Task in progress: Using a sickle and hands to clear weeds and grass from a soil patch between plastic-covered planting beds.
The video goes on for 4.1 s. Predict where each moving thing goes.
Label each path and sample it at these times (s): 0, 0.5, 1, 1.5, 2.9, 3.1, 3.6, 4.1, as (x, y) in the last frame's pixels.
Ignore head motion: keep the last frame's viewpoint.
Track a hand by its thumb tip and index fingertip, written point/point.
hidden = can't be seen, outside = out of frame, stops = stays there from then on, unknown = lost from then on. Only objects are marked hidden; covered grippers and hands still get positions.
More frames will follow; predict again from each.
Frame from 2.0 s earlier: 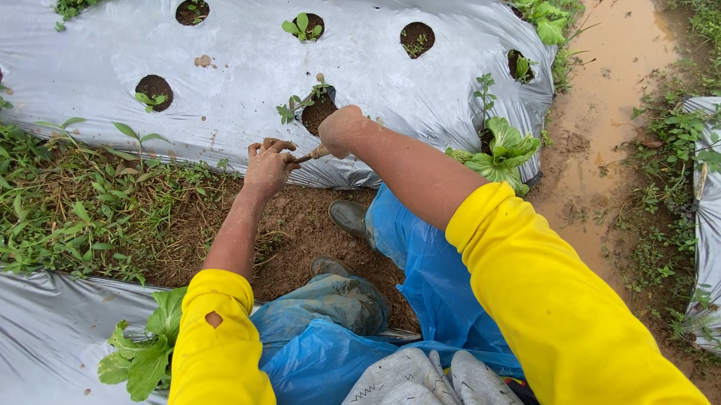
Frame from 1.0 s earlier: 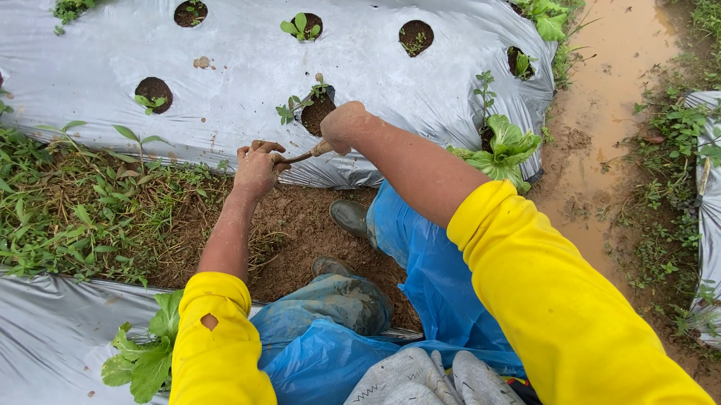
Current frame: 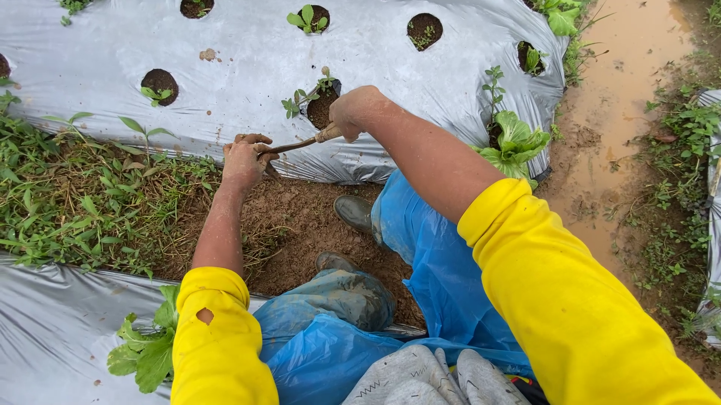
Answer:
sickle with wooden handle: (290, 146) (283, 142) (277, 133) (271, 124) (264, 105) stops
left hand: (272, 157)/(275, 155) (259, 156)/(261, 156) (251, 155)/(249, 153) (247, 158)/(241, 161) (226, 143)/(240, 162) (216, 142)/(237, 161) (209, 142)/(239, 161) (207, 141)/(239, 161)
right hand: (357, 137)/(350, 130) (357, 133)/(345, 122) (354, 132)/(350, 125) (350, 128)/(348, 119) (348, 120)/(343, 110) (346, 124)/(337, 111) stops

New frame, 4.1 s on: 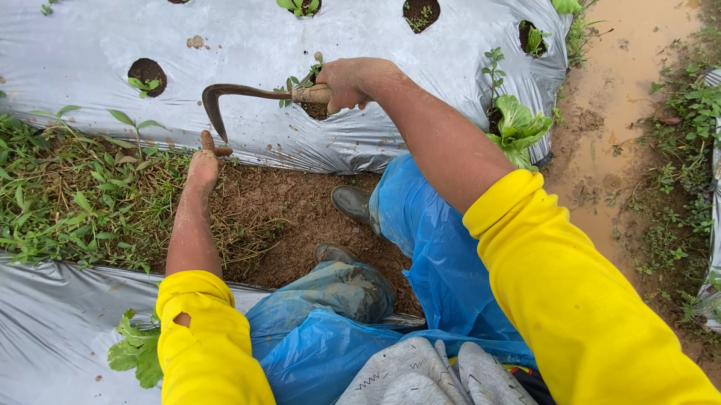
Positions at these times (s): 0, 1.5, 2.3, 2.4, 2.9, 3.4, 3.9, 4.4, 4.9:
sickle with wooden handle: (256, 92) (258, 121) (229, 124) (209, 126) (222, 152) (235, 148) (239, 172) (240, 192) (231, 179)
bunch of weeds and grass: hidden hidden (196, 186) (196, 186) (196, 186) (196, 186) (190, 201) (184, 204) (179, 208)
left hand: (200, 131)/(234, 153) (181, 133)/(218, 129) (221, 223)/(225, 210) (223, 216)/(229, 199) (226, 204)/(229, 203) (219, 195)/(210, 179) (212, 203)/(210, 196) (208, 207)/(206, 197) (205, 206)/(202, 195)
right hand: (339, 113)/(331, 101) (342, 117)/(331, 105) (279, 135)/(258, 123) (256, 150)/(260, 137) (258, 186)/(267, 167) (265, 187)/(277, 167) (273, 201)/(280, 183) (272, 220)/(278, 203) (262, 208)/(270, 192)

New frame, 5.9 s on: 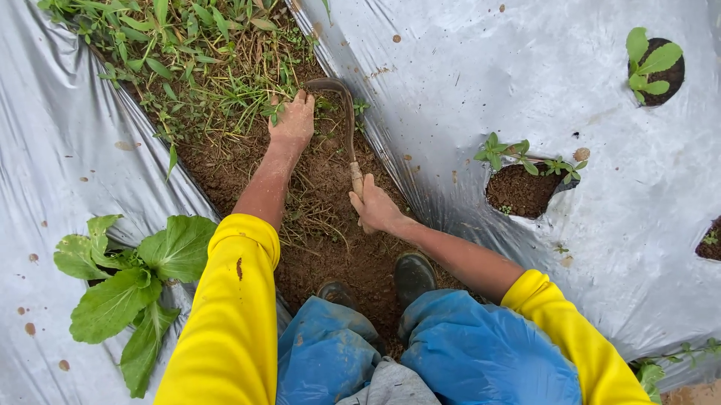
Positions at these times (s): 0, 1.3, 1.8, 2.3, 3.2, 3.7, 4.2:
sickle with wooden handle: (350, 128) (370, 89) (363, 113) (354, 136) (378, 92) (376, 113) (370, 140)
bunch of weeds and grass: (278, 109) (269, 135) (271, 135) (275, 136) (286, 148) (299, 161) (293, 154)
left hand: (301, 115)/(308, 101) (302, 131)/(308, 116) (297, 139)/(304, 122) (297, 144)/(301, 128) (312, 164)/(314, 144) (330, 180)/(315, 157) (315, 159)/(302, 142)
right hand: (352, 196)/(370, 179) (354, 166)/(380, 148) (360, 186)/(380, 166) (361, 206)/(380, 185) (365, 173)/(391, 151) (370, 189)/(394, 167) (370, 210)/(391, 189)

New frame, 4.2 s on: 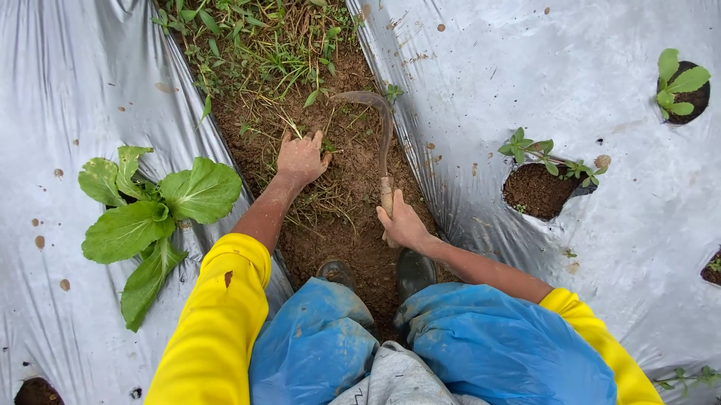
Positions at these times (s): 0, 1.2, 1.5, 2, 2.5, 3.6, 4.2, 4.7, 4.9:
sickle with wooden handle: (385, 144) (389, 125) (384, 121) (373, 158) (374, 58) (350, 100) (342, 53) (379, 76) (394, 15)
bunch of weeds and grass: (306, 146) (299, 126) (295, 126) (291, 131) (286, 130) (289, 138) (287, 140) (288, 147) (289, 147)
left hand: (328, 154)/(316, 135) (307, 131)/(312, 130) (305, 136)/(310, 135) (304, 147)/(310, 138) (319, 140)/(309, 131) (321, 143)/(310, 121) stops
right hand: (375, 212)/(398, 195) (376, 196)/(398, 179) (376, 191)/(397, 175) (372, 220)/(393, 203) (360, 134)/(379, 120) (352, 168)/(368, 151) (353, 126)/(366, 102) (374, 149)/(396, 129) (373, 96)/(400, 80)

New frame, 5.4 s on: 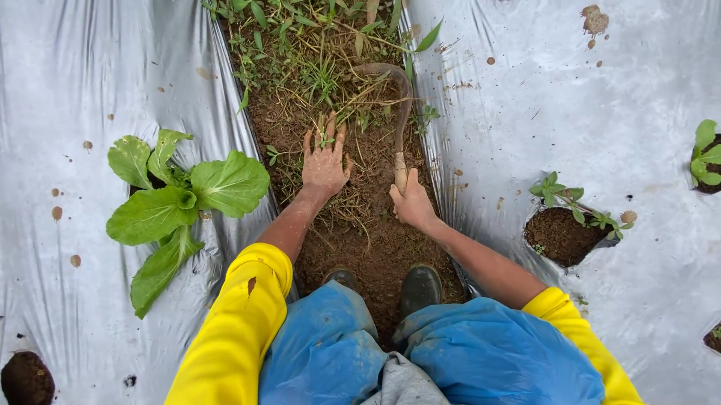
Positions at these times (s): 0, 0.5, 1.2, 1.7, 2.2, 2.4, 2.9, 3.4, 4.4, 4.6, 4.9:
sickle with wooden handle: (402, 119) (411, 72) (392, 117) (436, 98) (431, 94) (425, 90) (412, 62) (390, 93) (369, 154) (392, 121) (366, 117)
bunch of weeds and grass: (327, 160) (326, 162) (353, 144) (353, 144) (353, 144) (353, 144) (353, 144) (353, 144) (335, 157) (339, 162) (333, 168)
left hand: (347, 155)/(343, 122) (347, 156)/(342, 123) (374, 121)/(378, 76) (382, 91)/(367, 51) (353, 77)/(352, 43) (346, 77)/(342, 43) (333, 78)/(337, 72) (330, 97)/(333, 91) (329, 141)/(334, 118) (328, 149)/(339, 119) (329, 153)/(337, 128)
right hand: (393, 186)/(415, 170) (394, 148)/(418, 129) (388, 181)/(405, 168) (410, 167)/(435, 157) (412, 163)/(435, 154) (409, 162)/(431, 150) (406, 136)/(428, 122) (389, 159)/(406, 146) (376, 212)/(391, 196) (388, 187)/(408, 172) (376, 185)/(390, 162)

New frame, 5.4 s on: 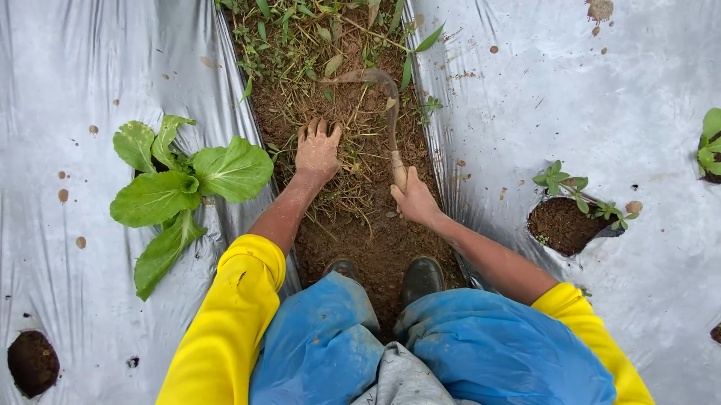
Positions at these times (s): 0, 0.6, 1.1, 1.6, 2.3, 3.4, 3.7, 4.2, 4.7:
sickle with wooden handle: (392, 121) (369, 148) (373, 167) (415, 86) (398, 154) (496, 37) (495, 30) (483, 40) (492, 57)
bunch of weeds and grass: (336, 169) (333, 172) (333, 171) (335, 173) (340, 179) (366, 173) (352, 175) (353, 177) (375, 168)
left hand: (327, 155)/(337, 127) (332, 168)/(334, 127) (336, 176)/(338, 139) (334, 173)/(340, 143) (335, 203)/(362, 152) (341, 203)/(374, 151) (332, 218)/(370, 162) (332, 199)/(367, 166) (329, 174)/(359, 147)
right hand: (394, 187)/(412, 169) (390, 208)/(401, 188) (391, 228)/(402, 207) (403, 162)/(417, 148) (447, 202)/(450, 178) (504, 100)/(521, 95) (496, 79)/(515, 66) (492, 84)/(507, 68) (490, 86)/(506, 72)

